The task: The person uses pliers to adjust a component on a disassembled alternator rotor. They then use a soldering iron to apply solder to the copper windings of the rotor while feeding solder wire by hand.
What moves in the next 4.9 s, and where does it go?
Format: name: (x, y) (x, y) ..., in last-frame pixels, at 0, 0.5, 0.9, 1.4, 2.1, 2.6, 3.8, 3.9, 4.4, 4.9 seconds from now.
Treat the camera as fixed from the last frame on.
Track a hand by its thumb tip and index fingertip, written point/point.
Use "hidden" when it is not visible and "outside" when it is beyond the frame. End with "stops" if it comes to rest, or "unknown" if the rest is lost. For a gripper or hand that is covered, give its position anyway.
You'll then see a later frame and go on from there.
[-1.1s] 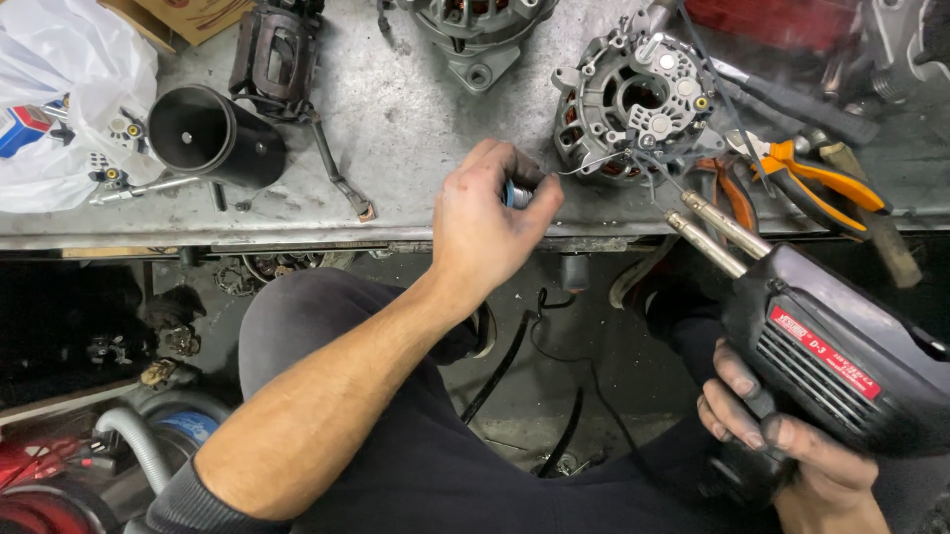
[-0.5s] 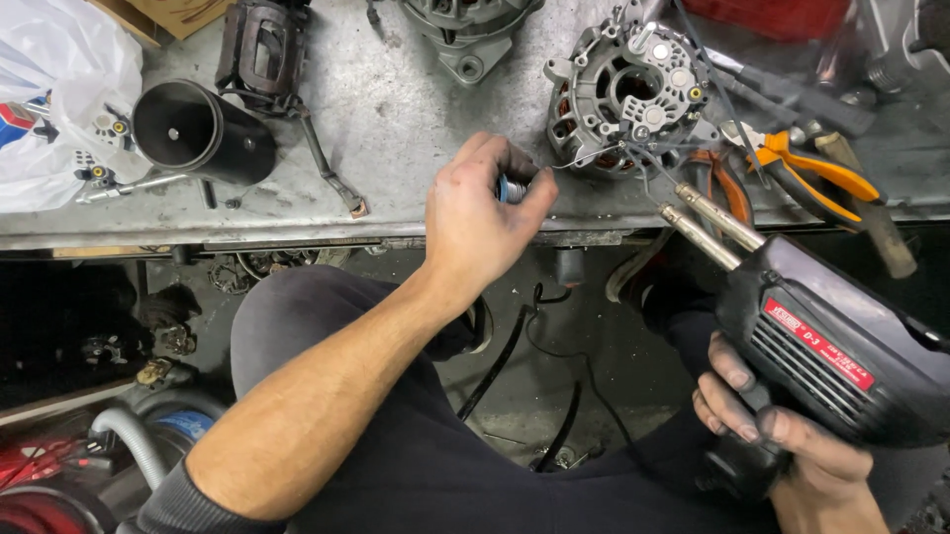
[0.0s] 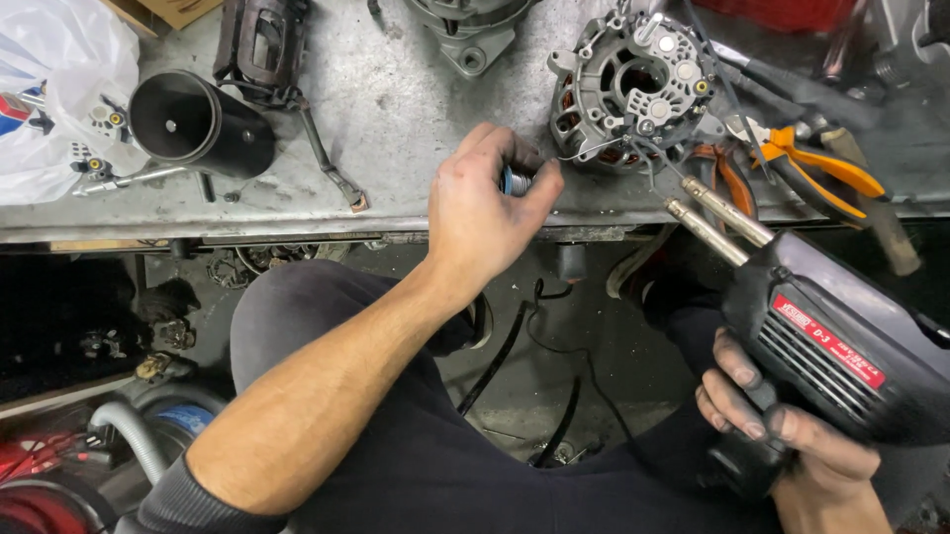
black soldering gun: (825, 343) (825, 342) (827, 341) (825, 342) (822, 341) (821, 346) (828, 346) (822, 344) (887, 368) (900, 347)
blue solder wire spool: (515, 179) (517, 178) (518, 176) (519, 179) (521, 177) (524, 177) (524, 174) (523, 175) (474, 144) (460, 154)
left hand: (552, 169)/(528, 167) (554, 169)/(530, 167) (554, 165)/(530, 163) (557, 166)/(532, 165) (558, 167)/(531, 167) (558, 168)/(532, 167) (559, 165)/(532, 165) (560, 165)/(532, 165) (516, 137)/(480, 126) (511, 168)/(477, 123)
right hand: (784, 429)/(750, 316) (782, 421)/(744, 322) (784, 427)/(752, 308) (784, 428)/(745, 313) (781, 429)/(747, 320) (781, 429)/(734, 326) (784, 426)/(749, 327) (782, 426)/(745, 327) (853, 448)/(771, 346) (864, 436)/(795, 331)

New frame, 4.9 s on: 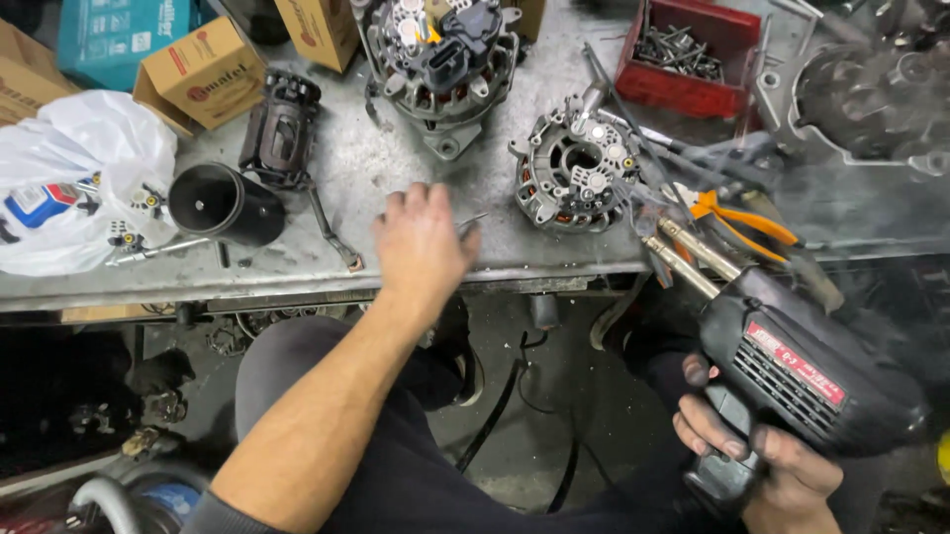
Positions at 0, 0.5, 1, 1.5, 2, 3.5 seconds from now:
black soldering gun: (791, 368) (817, 367) (819, 377) (790, 358) (785, 354) (761, 359)
blue solder wire spool: (429, 223) (420, 230) (431, 229) (442, 228) (483, 176) (474, 192)
left hand: (474, 233)/(444, 198) (565, 218)/(519, 123) (493, 202)/(512, 139) (431, 238)/(435, 215) (484, 172)/(496, 148) (512, 186)/(490, 183)
right hand: (773, 446)/(716, 362) (794, 442)/(742, 347) (782, 442)/(717, 361) (754, 410)/(700, 349) (758, 401)/(704, 351) (745, 418)/(697, 349)

